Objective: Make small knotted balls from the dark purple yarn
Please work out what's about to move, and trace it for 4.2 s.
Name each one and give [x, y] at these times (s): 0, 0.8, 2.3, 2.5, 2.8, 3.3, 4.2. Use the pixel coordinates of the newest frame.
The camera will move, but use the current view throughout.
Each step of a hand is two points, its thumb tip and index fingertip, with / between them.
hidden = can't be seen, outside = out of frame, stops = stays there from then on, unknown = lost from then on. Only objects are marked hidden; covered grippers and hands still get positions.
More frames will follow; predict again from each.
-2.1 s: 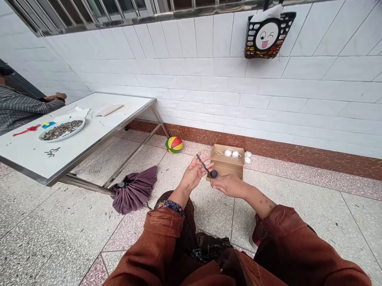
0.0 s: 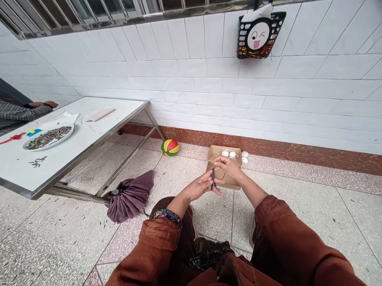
dark purple yarn bundle: [213, 177] [204, 174] [210, 177] [209, 177] [200, 168] [199, 169] [182, 164]
left hand: [213, 182]/[219, 169] [206, 178]/[210, 165] [210, 178]/[218, 169] [208, 177]/[216, 168] [198, 169]/[201, 156] [197, 169]/[199, 157] [179, 161]/[180, 152]
right hand: [214, 162]/[213, 164] [210, 171]/[208, 173] [213, 162]/[213, 166] [213, 164]/[212, 168] [207, 187]/[207, 190] [212, 184]/[211, 188] [215, 192]/[218, 197]

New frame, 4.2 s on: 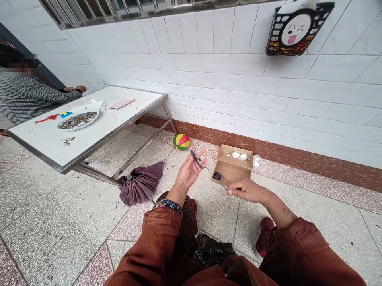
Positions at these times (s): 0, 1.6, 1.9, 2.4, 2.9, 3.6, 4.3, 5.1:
dark purple yarn bundle: [196, 160] [208, 167] [209, 167] [212, 169] [219, 178] [219, 181] [223, 181] [220, 170]
left hand: [193, 156]/[195, 147] [203, 163]/[213, 155] [205, 163]/[212, 155] [208, 163]/[214, 157] [219, 177]/[224, 165] [220, 188]/[230, 178] [221, 182]/[224, 186] [219, 175]/[212, 158]

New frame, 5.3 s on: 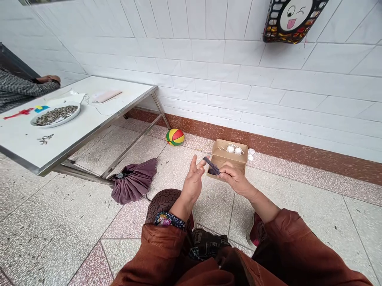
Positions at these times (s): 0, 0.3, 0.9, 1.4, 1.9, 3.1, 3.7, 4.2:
dark purple yarn bundle: [211, 165] [215, 172] [221, 178] [218, 177] [222, 176] [216, 173] [221, 179] [226, 178]
left hand: [204, 166]/[197, 154] [201, 175]/[202, 160] [217, 180]/[216, 169] [211, 174]/[211, 165] [223, 182]/[222, 183] [219, 176]/[217, 173] [222, 181]/[216, 173] [229, 182]/[222, 171]
right hand: [219, 174]/[218, 178] [231, 169]/[228, 176] [226, 182]/[225, 186] [226, 171]/[225, 177] [225, 175]/[224, 178] [221, 182]/[212, 178] [221, 181]/[218, 176] [227, 180]/[225, 178]

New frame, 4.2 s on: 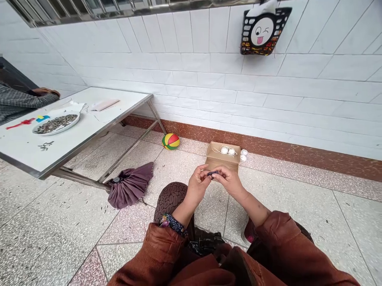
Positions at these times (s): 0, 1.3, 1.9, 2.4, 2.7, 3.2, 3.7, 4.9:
dark purple yarn bundle: [213, 173] [221, 178] [207, 186] [205, 182] [204, 149] [209, 144] [214, 148] [217, 153]
left hand: [214, 176]/[209, 167] [219, 181]/[218, 176] [206, 189]/[205, 174] [203, 181]/[202, 165] [205, 151]/[202, 139] [210, 147]/[206, 137] [214, 149]/[212, 140] [215, 154]/[212, 142]
right hand: [213, 175]/[212, 173] [216, 176]/[215, 182] [208, 178]/[208, 184] [207, 166]/[205, 170] [204, 169]/[202, 172] [213, 156]/[210, 158] [215, 157]/[212, 160] [216, 157]/[214, 160]

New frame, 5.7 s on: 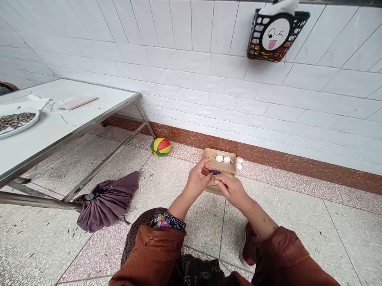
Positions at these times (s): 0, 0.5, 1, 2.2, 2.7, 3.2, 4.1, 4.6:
dark purple yarn bundle: [215, 172] [214, 169] [218, 171] [210, 171] [212, 173] [211, 173] [217, 179] [217, 181]
right hand: [216, 181]/[211, 182] [212, 183]/[207, 184] [213, 180]/[209, 182] [213, 186]/[210, 187] [215, 184]/[212, 186] [213, 187]/[210, 189] [218, 177]/[214, 179] [220, 173]/[216, 175]

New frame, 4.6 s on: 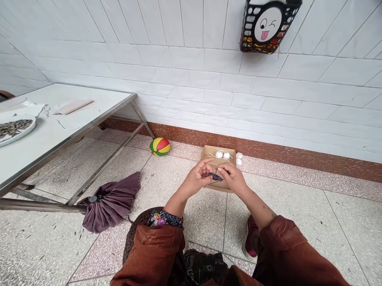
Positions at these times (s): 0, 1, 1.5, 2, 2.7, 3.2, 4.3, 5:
dark purple yarn bundle: [215, 177] [211, 174] [210, 169] [215, 170] [219, 174] [215, 176] [210, 168] [215, 175]
left hand: [213, 178]/[215, 159] [212, 176]/[213, 159] [210, 171]/[207, 157] [212, 172]/[208, 158] [215, 176]/[212, 161] [213, 178]/[213, 165] [208, 170]/[206, 158] [211, 176]/[213, 165]
right hand: [218, 169]/[215, 171] [216, 174]/[211, 175] [211, 180]/[207, 180] [212, 173]/[211, 174] [218, 165]/[216, 168] [217, 169]/[214, 170] [213, 178]/[209, 180] [218, 169]/[215, 171]

